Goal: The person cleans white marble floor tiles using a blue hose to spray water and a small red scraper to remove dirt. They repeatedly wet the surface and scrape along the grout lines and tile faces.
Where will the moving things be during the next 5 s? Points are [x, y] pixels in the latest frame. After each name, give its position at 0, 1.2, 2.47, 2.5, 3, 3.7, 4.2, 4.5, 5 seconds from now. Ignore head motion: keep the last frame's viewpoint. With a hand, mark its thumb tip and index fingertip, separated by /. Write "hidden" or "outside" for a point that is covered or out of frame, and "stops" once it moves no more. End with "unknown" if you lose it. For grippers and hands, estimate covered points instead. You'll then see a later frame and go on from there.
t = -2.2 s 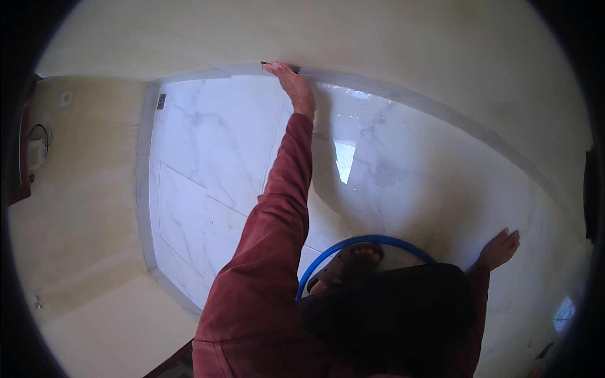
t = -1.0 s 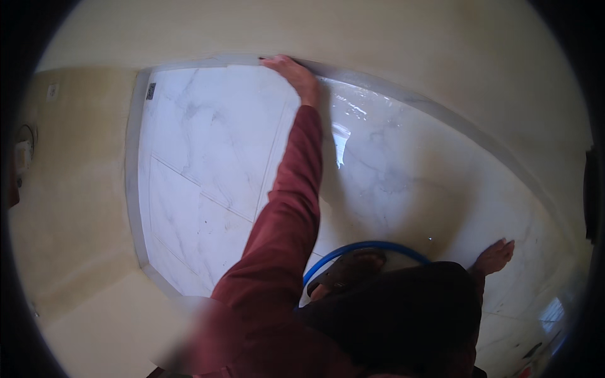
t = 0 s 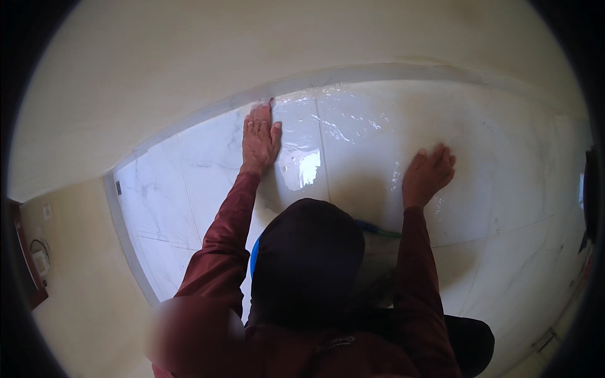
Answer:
small red scraper: [264, 107] [317, 125] [387, 72] [389, 71] [463, 80] [498, 82] [494, 84] [513, 100] [434, 76]
left hand: [278, 123]/[268, 101] [321, 126]/[318, 113] [256, 149]/[258, 127] [256, 149]/[258, 127] [257, 149]/[258, 125] [251, 150]/[251, 126] unknown
right hand: [423, 152]/[443, 144] [324, 145]/[328, 132] [377, 72]/[390, 69] [380, 70]/[393, 68] [450, 78]/[459, 82] [480, 75]/[488, 74] [487, 76]/[478, 76] [506, 95]/[503, 95] [417, 72]/[433, 81]

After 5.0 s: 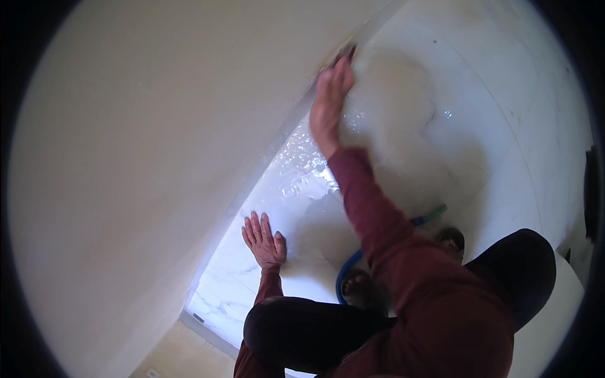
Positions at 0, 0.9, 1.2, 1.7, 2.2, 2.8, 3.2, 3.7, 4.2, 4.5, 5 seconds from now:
small red scraper: [344, 56] [250, 173] [254, 170] [325, 79] [308, 101] [457, 40] [422, 41] [516, 115] [436, 124] [500, 161] [519, 227]
left hand: [278, 232]/[262, 214] [276, 230]/[261, 214] [272, 231]/[256, 213] [274, 228]/[260, 210] [256, 225]/[234, 222] [251, 229]/[230, 226] [256, 221]/[234, 218] [251, 223]/[231, 219] [294, 212]/[281, 200] [300, 200]/[287, 180] [260, 239]/[245, 230]
right hand: [328, 72]/[348, 57] [237, 192]/[260, 161] [239, 191]/[262, 160] [311, 96]/[324, 82] [286, 110]/[298, 108] [441, 48]/[442, 38] [403, 57]/[406, 48] [497, 110]/[504, 104] [410, 144]/[420, 125] [480, 163]/[492, 153] [518, 209]/[519, 213]

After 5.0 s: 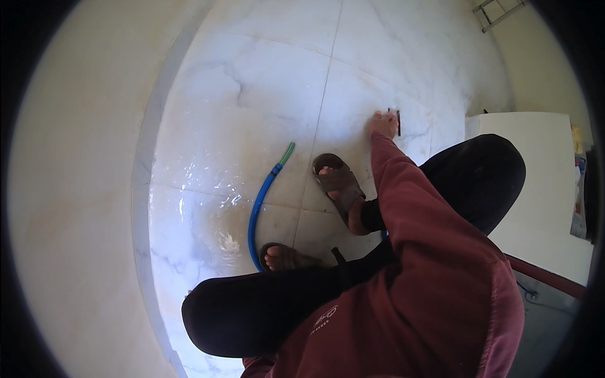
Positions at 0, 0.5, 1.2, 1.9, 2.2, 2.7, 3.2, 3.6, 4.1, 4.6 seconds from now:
small red scraper: [394, 122] [272, 104] [168, 143] [141, 175] [138, 210] [137, 217] [136, 227] [135, 233] [138, 213] [176, 117]
left hand: [189, 280]/[174, 281] [187, 286]/[174, 287] [204, 296]/[185, 295] [205, 291]/[189, 294] [205, 289]/[188, 293] unknown
right hand: [379, 110]/[386, 113] [259, 126]/[264, 111] [172, 171]/[161, 155] [140, 173]/[142, 166] [136, 211]/[139, 206] [134, 214]/[138, 211] [135, 225]/[137, 222] [134, 229]/[136, 226] [138, 214]/[139, 211] [172, 127]/[173, 124]

